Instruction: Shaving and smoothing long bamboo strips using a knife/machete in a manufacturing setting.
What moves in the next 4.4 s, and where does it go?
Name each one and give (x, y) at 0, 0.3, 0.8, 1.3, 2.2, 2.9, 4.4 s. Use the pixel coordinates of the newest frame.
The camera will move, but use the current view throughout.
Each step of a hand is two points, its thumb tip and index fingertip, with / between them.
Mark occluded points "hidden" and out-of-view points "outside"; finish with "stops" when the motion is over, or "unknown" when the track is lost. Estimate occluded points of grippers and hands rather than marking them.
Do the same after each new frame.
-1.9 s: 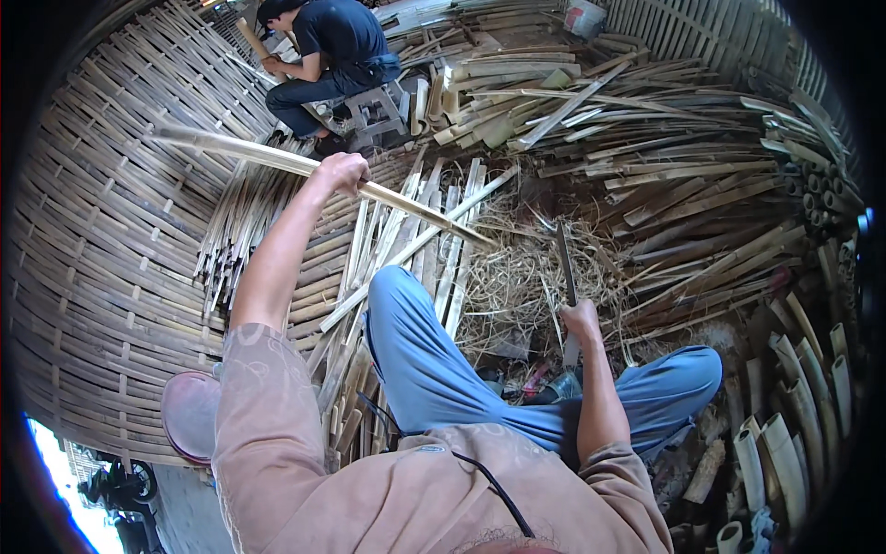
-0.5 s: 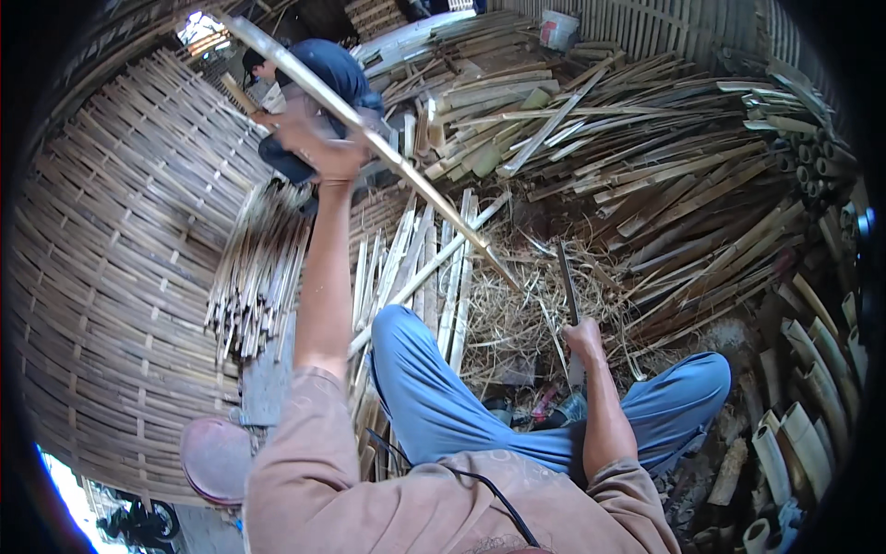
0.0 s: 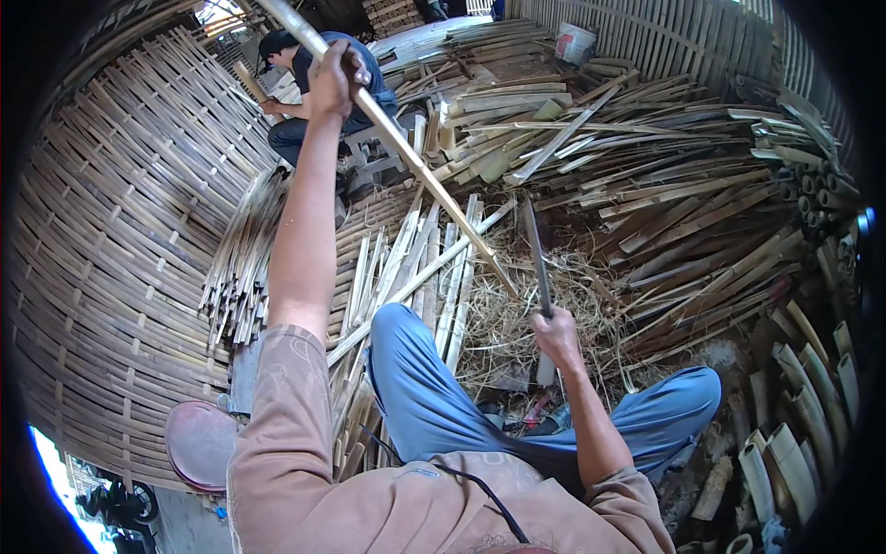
long bamboo strip: (388, 130) (431, 102) (436, 108) (415, 120) (363, 155) (382, 158) (402, 148)
machete: (541, 277) (555, 138) (475, 195) (451, 182) (434, 252) (460, 241) (501, 273)
left hand: (344, 41)/(349, 45) (410, 8)/(411, 16) (417, 3)/(416, 13) (378, 16)/(378, 25) (309, 65)/(296, 67) (317, 52)/(316, 64) (332, 40)/(331, 56)
right hand: (539, 314)/(539, 323) (535, 200)/(526, 209) (475, 255)/(476, 259) (462, 244)/(464, 252) (446, 304)/(447, 307) (476, 286)/(473, 279) (503, 300)/(507, 300)

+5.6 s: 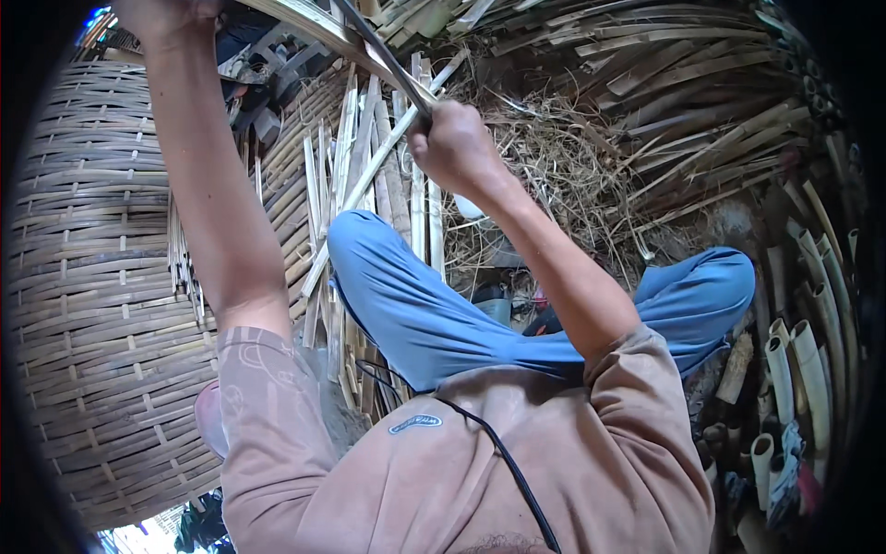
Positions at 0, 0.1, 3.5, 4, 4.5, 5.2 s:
long bamboo strip: (280, 14) (280, 13) hidden hidden (282, 60) (270, 61)
machete: (395, 69) (454, 123) (421, 113) (439, 129) (474, 161) (490, 163)
right hand: (445, 153)/(447, 150) (469, 172)/(470, 175) (455, 167)/(455, 169) (465, 172)/(468, 168) (474, 192)/(478, 196) (482, 191)/(488, 198)

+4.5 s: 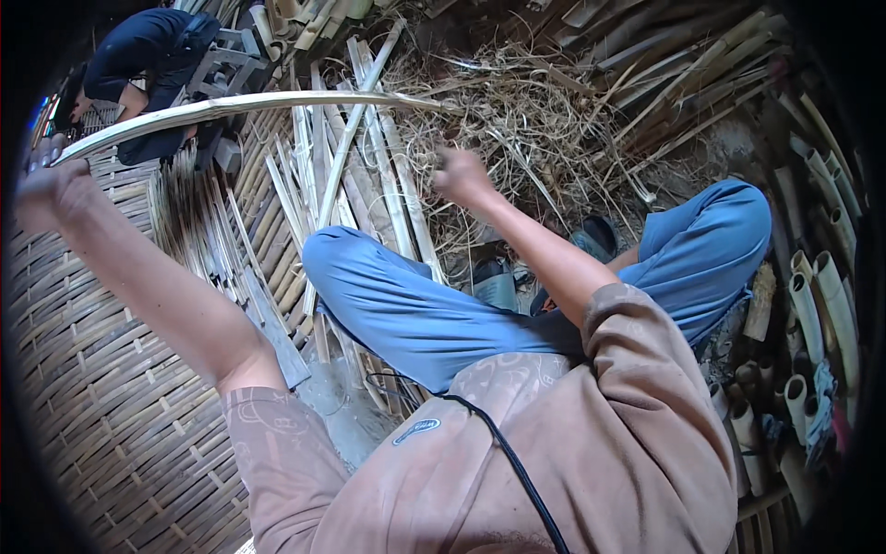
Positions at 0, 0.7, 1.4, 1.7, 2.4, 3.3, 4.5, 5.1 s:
long bamboo strip: (194, 111) (182, 119) (169, 134) (168, 144) (165, 151) (164, 148) (154, 160) (161, 161)
machete: (435, 138) (453, 136) (366, 115) (410, 129) (448, 133) (462, 138) (471, 148) (472, 144)
right hand: (443, 172)/(449, 174) (452, 168)/(461, 173) (425, 170)/(429, 175) (428, 175)/(434, 179) (453, 171)/(460, 168) (467, 178)/(472, 168) (465, 181)/(474, 178) (472, 179)/(484, 178)

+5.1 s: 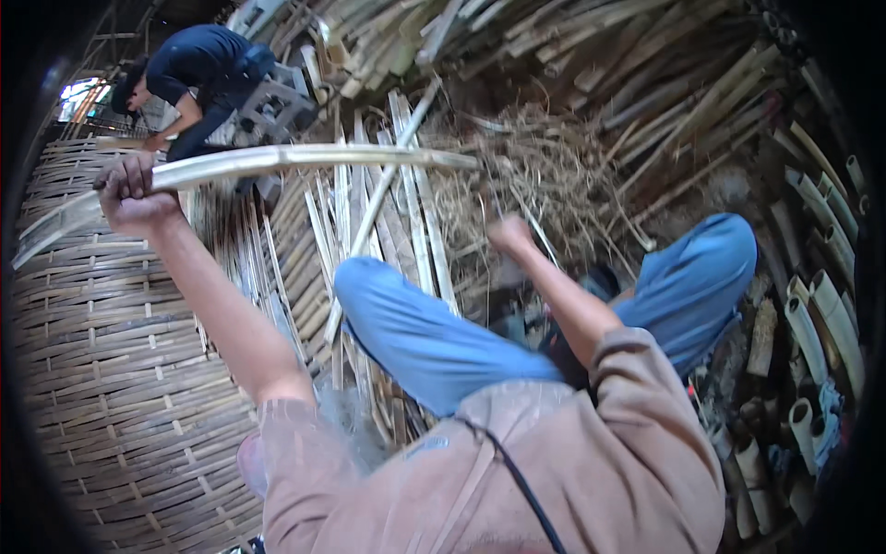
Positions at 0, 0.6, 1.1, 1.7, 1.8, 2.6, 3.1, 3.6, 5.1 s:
long bamboo strip: (235, 162) (195, 162) (182, 134) (233, 137) (238, 136) (253, 155) (249, 183) (251, 194) (258, 190)
machete: (493, 197) (507, 194) (531, 173) (513, 184) (514, 189) (416, 175) (465, 185) (447, 184) (460, 188)
left hand: (114, 173)/(113, 181) (156, 156)/(166, 143) (184, 130)/(210, 106) (184, 107)/(197, 108) (178, 115)/(192, 116) (168, 140)/(197, 151) (161, 180)/(190, 186) (164, 196)/(189, 198) (176, 185)/(199, 203)
right hand: (491, 228)/(502, 228) (512, 229)/(518, 230) (542, 205)/(549, 204) (527, 223)/(533, 216) (527, 225)/(532, 223) (459, 221)/(460, 219) (479, 223)/(481, 220) (465, 230)/(472, 231) (467, 225)/(477, 225)

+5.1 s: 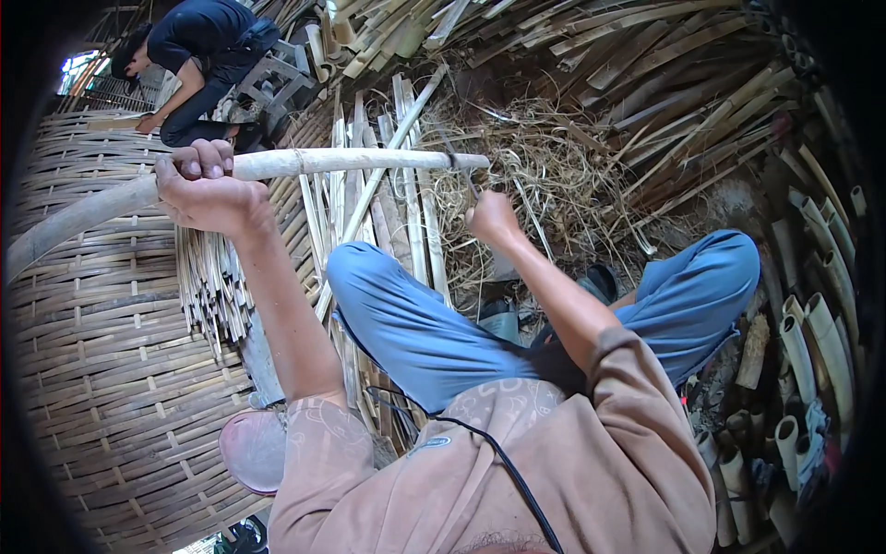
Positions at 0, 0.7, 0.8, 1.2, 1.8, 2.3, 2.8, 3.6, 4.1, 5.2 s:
long bamboo strip: (252, 166) (249, 170) (250, 175) (255, 177) (258, 173) (262, 69) (252, 116) (241, 155) (215, 101) (233, 36)
machete: (464, 177) (434, 185) (457, 181) (462, 169) (490, 185) (529, 157) (556, 164) (561, 164) (553, 167) (401, 96)
left hand: (163, 158)/(187, 178) (164, 167)/(182, 183) (166, 174)/(183, 189) (164, 177)/(182, 191) (183, 160)/(187, 170) (368, 92)/(357, 93) (242, 155)/(232, 136) (234, 162)/(248, 146) (121, 121)/(123, 120) (181, 20)/outside
right hand: (468, 216)/(478, 217) (460, 223)/(466, 222) (465, 217)/(473, 217) (468, 218)/(474, 219) (487, 218)/(497, 220) (530, 204)/(542, 207) (549, 201)/(555, 208) (551, 198)/(558, 206) (545, 202)/(550, 210) (436, 173)/(433, 180)

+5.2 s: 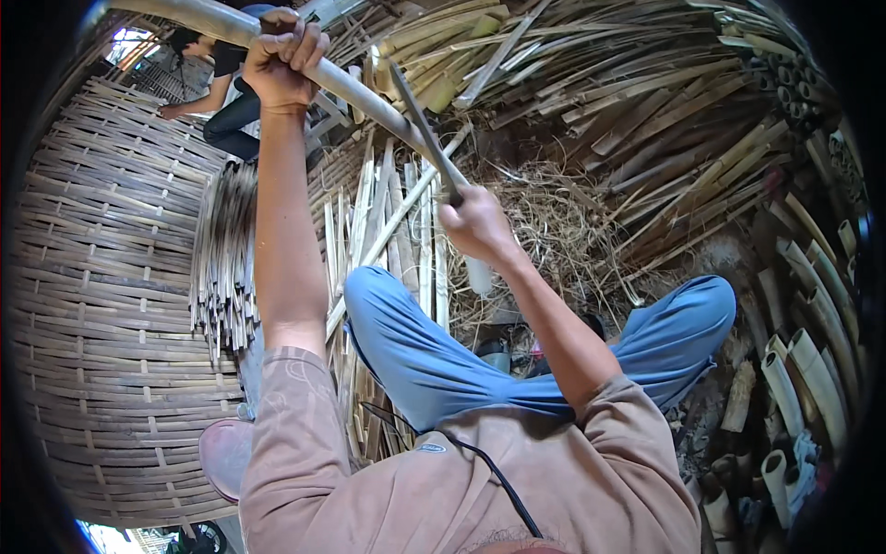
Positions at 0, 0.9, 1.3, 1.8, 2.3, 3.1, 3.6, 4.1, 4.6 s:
long bamboo strip: (318, 69) (295, 96) (298, 96) (295, 104) (293, 110) (290, 110) (293, 109) (301, 104) (289, 124)
machete: (432, 145) (405, 169) (416, 158) (421, 158) (405, 166) (427, 174) (421, 173) (392, 156) (427, 188)
left hand: (281, 41)/(290, 21) (254, 74)/(257, 54) (251, 82)/(258, 53) (248, 88)/(252, 60) (243, 97)/(249, 65) (252, 77)/(250, 68) (253, 72)/(249, 71) (261, 64)/(251, 64) (246, 81)/(241, 93)
right hand: (452, 213)/(449, 219) (431, 226)/(431, 230) (435, 223)/(436, 231) (429, 216)/(432, 223) (429, 223)/(432, 225) (429, 229)/(436, 233) (426, 230)/(429, 234) (423, 225)/(424, 229) (444, 237)/(451, 239)

